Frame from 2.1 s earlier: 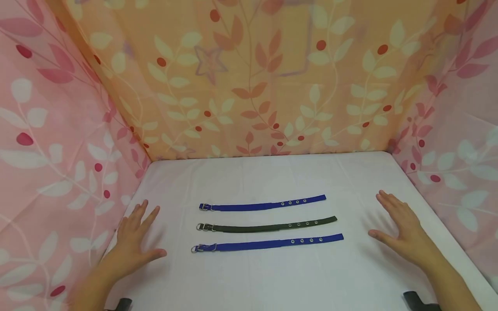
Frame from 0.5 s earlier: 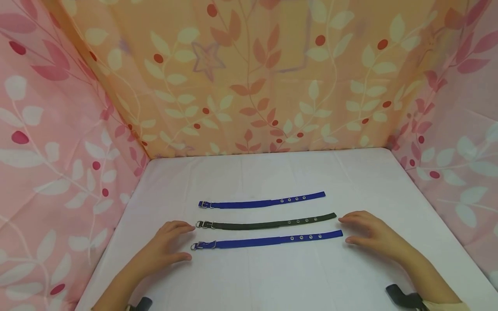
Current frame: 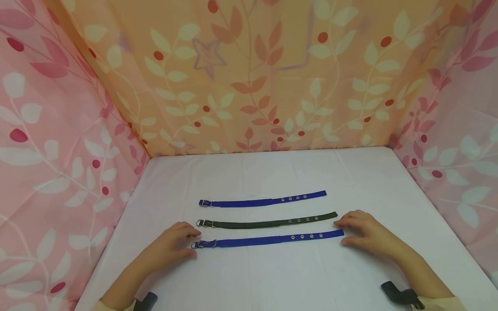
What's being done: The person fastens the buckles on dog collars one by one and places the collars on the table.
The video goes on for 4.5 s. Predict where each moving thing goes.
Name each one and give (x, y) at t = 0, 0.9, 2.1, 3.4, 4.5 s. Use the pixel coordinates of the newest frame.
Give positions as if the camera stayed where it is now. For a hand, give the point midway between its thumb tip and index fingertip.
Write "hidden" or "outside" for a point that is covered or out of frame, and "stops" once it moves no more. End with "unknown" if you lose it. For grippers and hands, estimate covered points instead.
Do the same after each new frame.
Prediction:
blue dog collar: (268, 240) (268, 240) (260, 194) (267, 198) (267, 207)
left hand: (198, 247) (200, 244) (185, 194) (201, 176) (214, 180)
right hand: (337, 236) (338, 240) (339, 188) (327, 171) (312, 179)

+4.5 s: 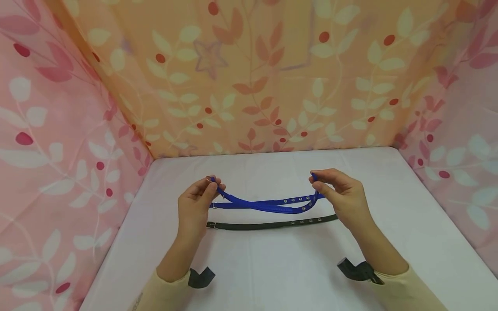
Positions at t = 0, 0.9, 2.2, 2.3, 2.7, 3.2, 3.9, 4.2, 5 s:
blue dog collar: (268, 208) (269, 224) (270, 233) stops
left hand: (215, 181) (248, 210) (269, 223) (270, 224) (271, 225) (267, 221) (267, 219) stops
right hand: (314, 180) (290, 203) (273, 221) (273, 221) (271, 223) (272, 224) (275, 217) stops

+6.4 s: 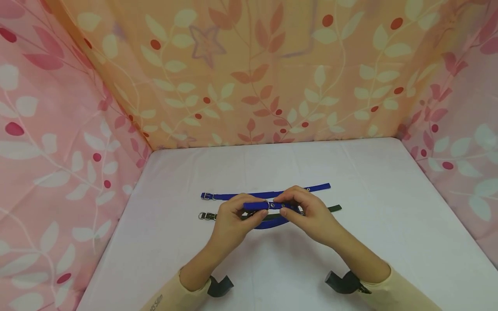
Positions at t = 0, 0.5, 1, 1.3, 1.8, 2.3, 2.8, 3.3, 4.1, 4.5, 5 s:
blue dog collar: (272, 224) (272, 223) (273, 227) (273, 228) (273, 228) (274, 227) (278, 231) (272, 229) (274, 234) (275, 234) (278, 240)
left hand: (267, 210) (267, 210) (267, 208) (270, 212) (269, 211) (259, 203) (266, 207) (274, 212) (273, 213) (274, 214) (276, 217)

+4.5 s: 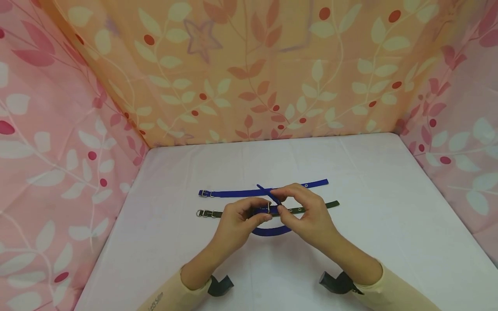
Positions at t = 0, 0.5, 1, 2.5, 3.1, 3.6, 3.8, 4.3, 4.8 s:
left hand: (271, 212) (273, 214) (273, 214) (268, 214) (266, 213) (267, 212) (267, 212) (268, 212) (260, 205)
right hand: (275, 202) (275, 205) (276, 204) (282, 217) (280, 206) (277, 206) (275, 207) (272, 212) (272, 207)

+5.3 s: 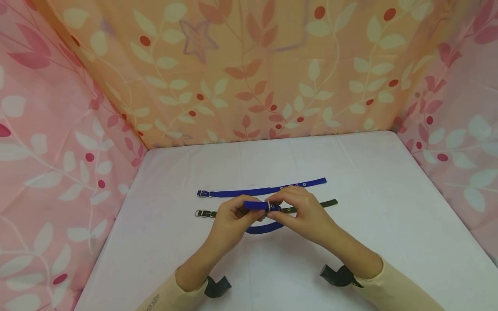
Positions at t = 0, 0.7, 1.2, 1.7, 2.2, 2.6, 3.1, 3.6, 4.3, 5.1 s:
blue dog collar: (265, 228) (275, 233) (271, 228) (271, 232) (272, 220) (274, 226) (270, 228) (269, 230) (267, 221) (270, 224)
left hand: (263, 210) (256, 204) (264, 207) (260, 204) (246, 195) (248, 192) (265, 207) stops
right hand: (266, 211) (268, 213) (268, 206) (268, 209) (270, 209) (273, 202) (270, 202) (271, 204) (268, 208) (270, 212)

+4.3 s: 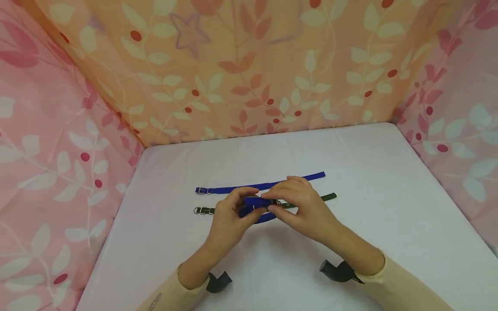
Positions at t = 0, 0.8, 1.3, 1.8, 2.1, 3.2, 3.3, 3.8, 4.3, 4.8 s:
left hand: (262, 203) (264, 206) (263, 205) (265, 211) (266, 211) (271, 216) (270, 215) (260, 206) (260, 205) (254, 197)
right hand: (266, 205) (267, 209) (267, 206) (269, 206) (274, 208) (283, 218) (280, 216) (271, 207) (267, 209) (270, 202)

